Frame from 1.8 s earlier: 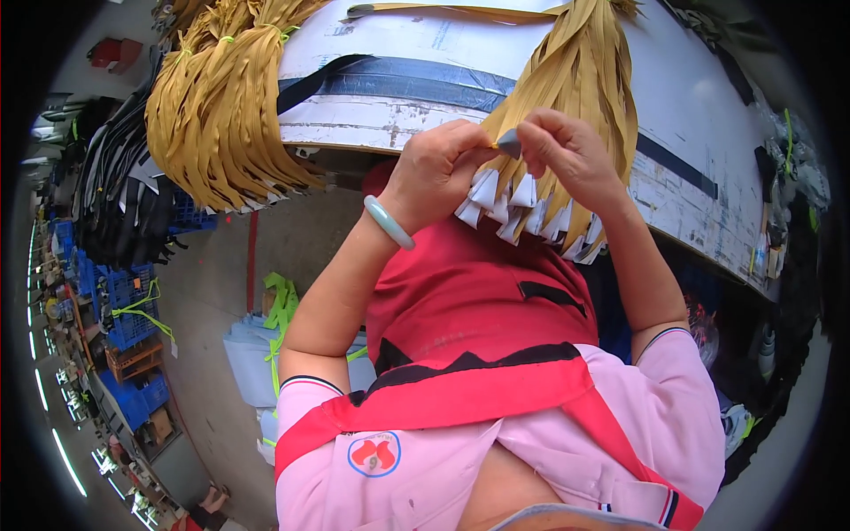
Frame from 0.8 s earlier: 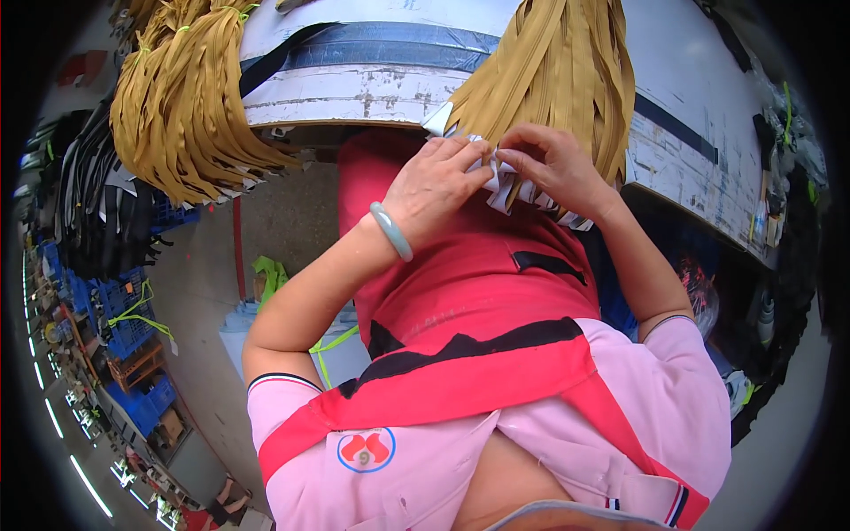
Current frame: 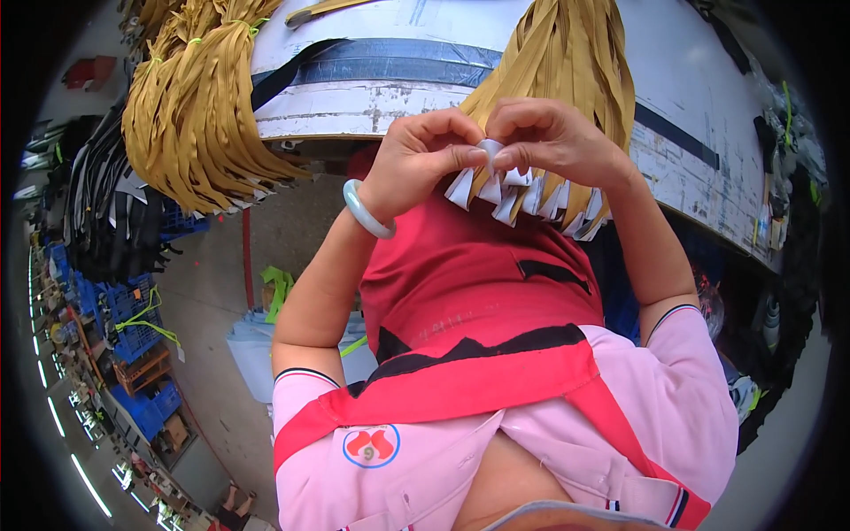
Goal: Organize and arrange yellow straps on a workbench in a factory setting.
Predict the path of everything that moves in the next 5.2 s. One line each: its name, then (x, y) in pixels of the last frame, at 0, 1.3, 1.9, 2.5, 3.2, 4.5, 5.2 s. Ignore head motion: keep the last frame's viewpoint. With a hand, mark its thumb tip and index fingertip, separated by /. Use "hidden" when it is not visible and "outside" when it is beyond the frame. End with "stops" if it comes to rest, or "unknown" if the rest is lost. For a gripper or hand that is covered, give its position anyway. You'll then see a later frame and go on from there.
yellow strap with grey tip: (521, 73) (327, 36) hidden hidden hidden hidden hidden
yellow strap with grey tip: hidden hidden (495, 90) (505, 80) (509, 65) (410, 39) (410, 39)
left hand: (481, 163)/(482, 150) (299, 79)/(302, 74) (460, 193)/(469, 185) (469, 172)/(471, 162) (464, 134)/(467, 119) (496, 188)/(509, 156) (484, 142)/(487, 136)
right hand: (495, 163)/(496, 155) (560, 84)/(558, 113) (502, 155)/(506, 162) (487, 174)/(491, 161) (481, 135)/(493, 131) (404, 192)/(388, 178) (502, 132)/(498, 123)

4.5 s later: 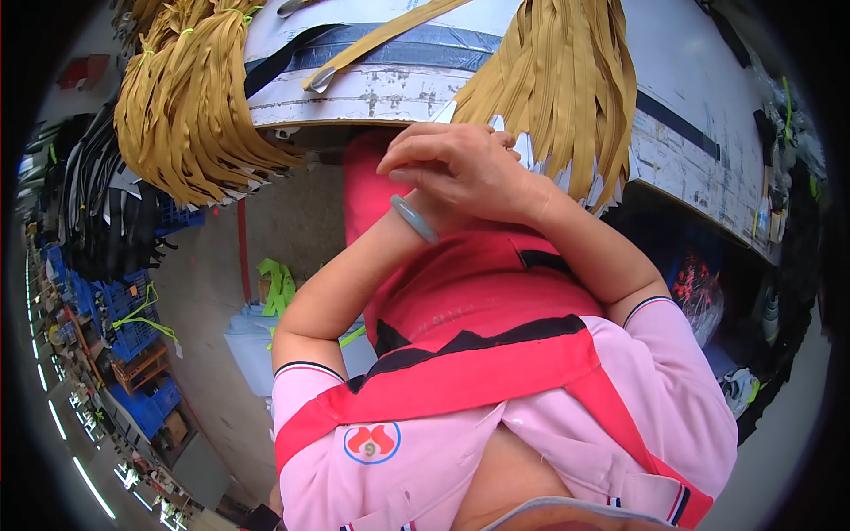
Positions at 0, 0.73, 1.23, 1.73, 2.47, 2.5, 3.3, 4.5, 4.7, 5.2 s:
yellow strap with grey tip: hidden (522, 56) (526, 46) (519, 41) (517, 52) (520, 37) (460, 15) outside stops
left hand: (497, 173)/(510, 141) (485, 126)/(488, 120) (490, 110)/(490, 99) (490, 93)/(488, 82) (465, 85)/(466, 85) (457, 78)/(457, 79) (414, 26)/(420, 21) (510, 116)/(511, 106) (516, 95)/(505, 84) (522, 91)/(504, 82)
right hand: (403, 176)/(386, 161) (504, 115)/(500, 106) (502, 111)/(505, 108) (502, 91)/(505, 88) (542, 74)/(544, 96) (556, 71)/(559, 94) (514, 125)/(525, 137) (528, 108)/(541, 106) (519, 72)/(528, 80) (526, 54)/(524, 59)

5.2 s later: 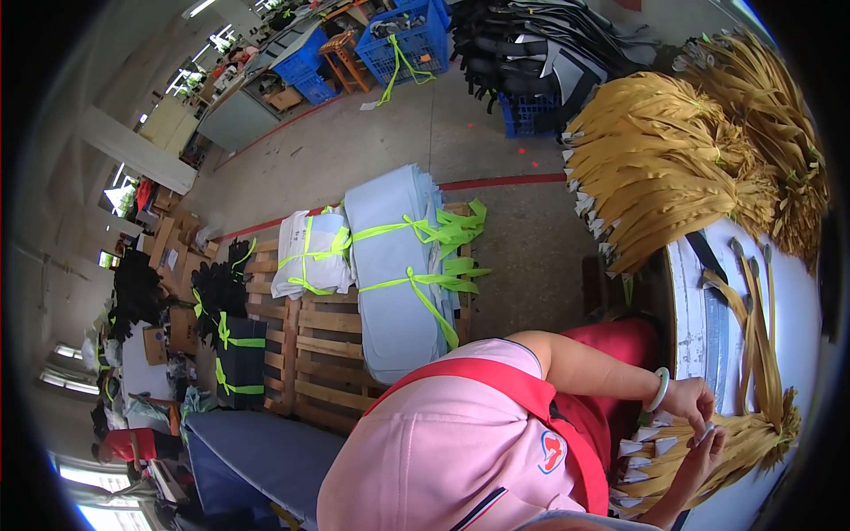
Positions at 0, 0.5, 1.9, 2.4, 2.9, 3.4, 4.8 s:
yellow strap with grey tip: (741, 423) (743, 423) (744, 413) (735, 424) (731, 428) (746, 374) (746, 374)
left hand: (698, 437)/(701, 424) (698, 435)/(702, 426) (698, 399)/(700, 396) (690, 410)/(693, 410) (683, 417)/(682, 415) (706, 262)/(713, 256) (695, 424)/(700, 421)
right hand: (715, 430)/(711, 430) (705, 434)/(705, 435) (712, 414)/(703, 409) (710, 424)/(703, 421) (698, 421)/(689, 426) (712, 472)/(703, 473) (695, 432)/(694, 432)

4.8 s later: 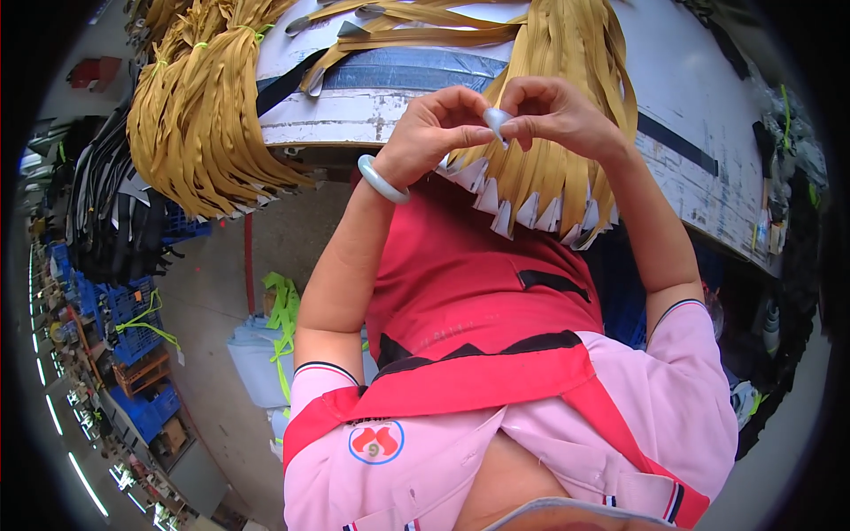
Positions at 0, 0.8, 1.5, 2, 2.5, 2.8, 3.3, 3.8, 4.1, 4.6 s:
yellow strap with grey tip: (523, 60) (516, 65) (511, 73) (447, 43) stops
yellow strap with grey tip: hidden hidden hidden hidden hidden hidden (533, 117) (535, 100) (489, 82) (517, 85)
left hand: (490, 131)/(490, 119) (478, 135)/(478, 136) (474, 142)/(472, 142) (402, 139)/(407, 132) (437, 173)/(443, 168) (502, 237)/(514, 231) (499, 220)/(506, 216) (506, 226)/(512, 223) (458, 163)/(452, 155) (483, 168)/(483, 157)
right hand: (502, 133)/(505, 129) (499, 119)/(497, 115) (506, 114)/(505, 135) (488, 168)/(490, 164) (509, 161)/(516, 157) (521, 181)/(527, 175) (519, 181)/(522, 175) (524, 181)/(527, 174) (508, 159)/(502, 148) (498, 177)/(498, 171)

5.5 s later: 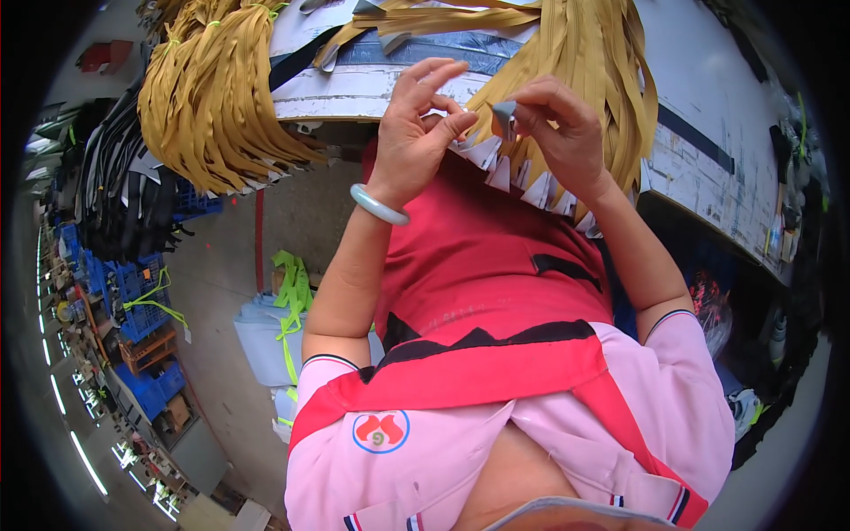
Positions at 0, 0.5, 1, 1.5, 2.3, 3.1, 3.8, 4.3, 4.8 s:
yellow strap with grey tip: (522, 60) (526, 61) (458, 19) hidden hidden hidden hidden hidden hidden
left hand: (473, 110)/(470, 79) (489, 136)/(487, 135) (351, 53)/(341, 30) (449, 41)/(470, 12) (652, 185)/(694, 189) (653, 162)/(691, 178) (653, 160)/(693, 179) (653, 169)/(691, 184) (637, 271)/(651, 269)
right hand: (516, 109)/(512, 103) (516, 117)/(520, 125) (606, 165)/(608, 178) (685, 366)/(704, 375) (666, 376)/(664, 377) (669, 373)/(663, 380) (669, 373)/(663, 380) (667, 376)/(660, 382) (666, 384)/(669, 396)

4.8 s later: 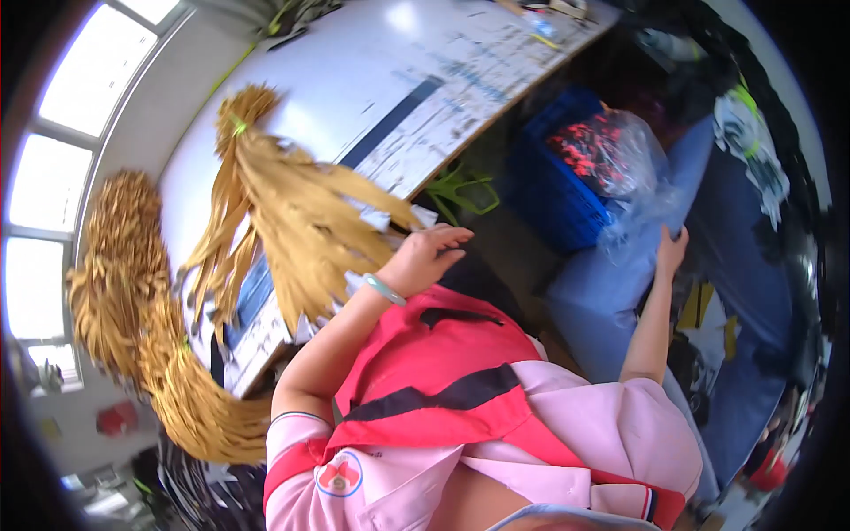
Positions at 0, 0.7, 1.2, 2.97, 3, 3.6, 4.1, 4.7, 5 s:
yellow strap with grey tip: hidden hidden hidden (272, 275) (271, 275) (250, 269) (242, 271) (248, 266) (250, 265)
left hand: (460, 254)/(469, 236) (375, 342)/(376, 330) (362, 335)/(367, 325) (310, 337)/(322, 336) (309, 336)/(322, 336) (290, 323)/(285, 318) (275, 313)/(270, 315) (276, 308)/(268, 306) (286, 309)/(279, 307)
right hand: (664, 222)/(681, 221) (399, 209)/(390, 204) (372, 281)/(365, 278) (322, 330)/(312, 325) (322, 330)/(313, 325) (286, 312)/(288, 310) (274, 316)/(277, 305) (274, 288)/(278, 288) (278, 302)/(286, 299)

